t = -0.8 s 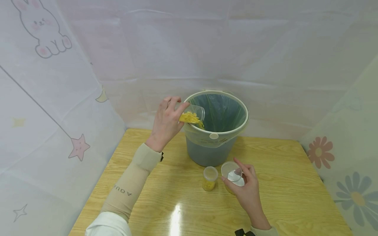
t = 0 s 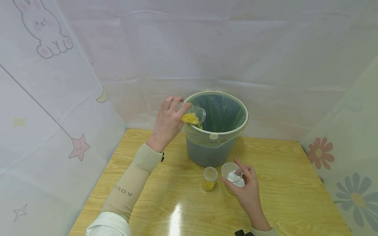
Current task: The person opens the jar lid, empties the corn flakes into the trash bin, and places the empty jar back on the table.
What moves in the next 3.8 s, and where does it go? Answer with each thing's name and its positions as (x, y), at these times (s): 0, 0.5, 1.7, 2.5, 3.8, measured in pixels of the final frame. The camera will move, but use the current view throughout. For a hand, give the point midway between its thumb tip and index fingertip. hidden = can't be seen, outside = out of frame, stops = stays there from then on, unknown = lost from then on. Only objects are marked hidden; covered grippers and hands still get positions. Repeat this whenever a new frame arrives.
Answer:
clear plastic jar: (192, 114) (192, 114) (196, 114) (196, 115) (197, 103)
left hand: (187, 110) (187, 110) (195, 115) (196, 115) (203, 103)

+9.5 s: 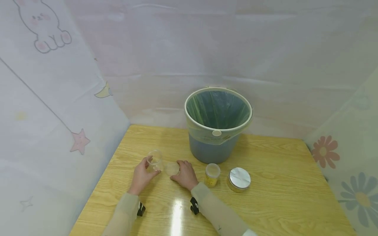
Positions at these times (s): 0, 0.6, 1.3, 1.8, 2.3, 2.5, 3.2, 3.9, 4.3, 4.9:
left hand: (159, 165) (155, 161) (154, 148) (166, 148) (177, 154) (182, 159) (202, 175) (213, 178) (216, 176) (215, 172)
right hand: (177, 170) (176, 167) (176, 152) (188, 147) (212, 146) (219, 149) (230, 158) (221, 169) (215, 171) (216, 166)

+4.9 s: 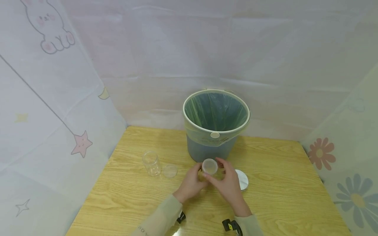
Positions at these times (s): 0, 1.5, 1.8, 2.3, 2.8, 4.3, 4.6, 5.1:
translucent round lid: (210, 167) (216, 158) stops
left hand: (214, 173) (221, 173) (221, 174) (222, 177) (221, 173) stops
right hand: (214, 168) (212, 158) (212, 160) (211, 160) (216, 160) (214, 156) (217, 161) (213, 157)

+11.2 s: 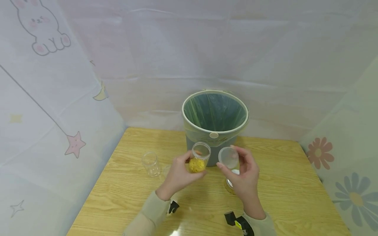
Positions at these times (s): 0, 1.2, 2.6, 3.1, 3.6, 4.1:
clear plastic jar: (199, 158) (185, 133) (181, 117) stops
left hand: (208, 166) (192, 138) (186, 119) (185, 117) stops

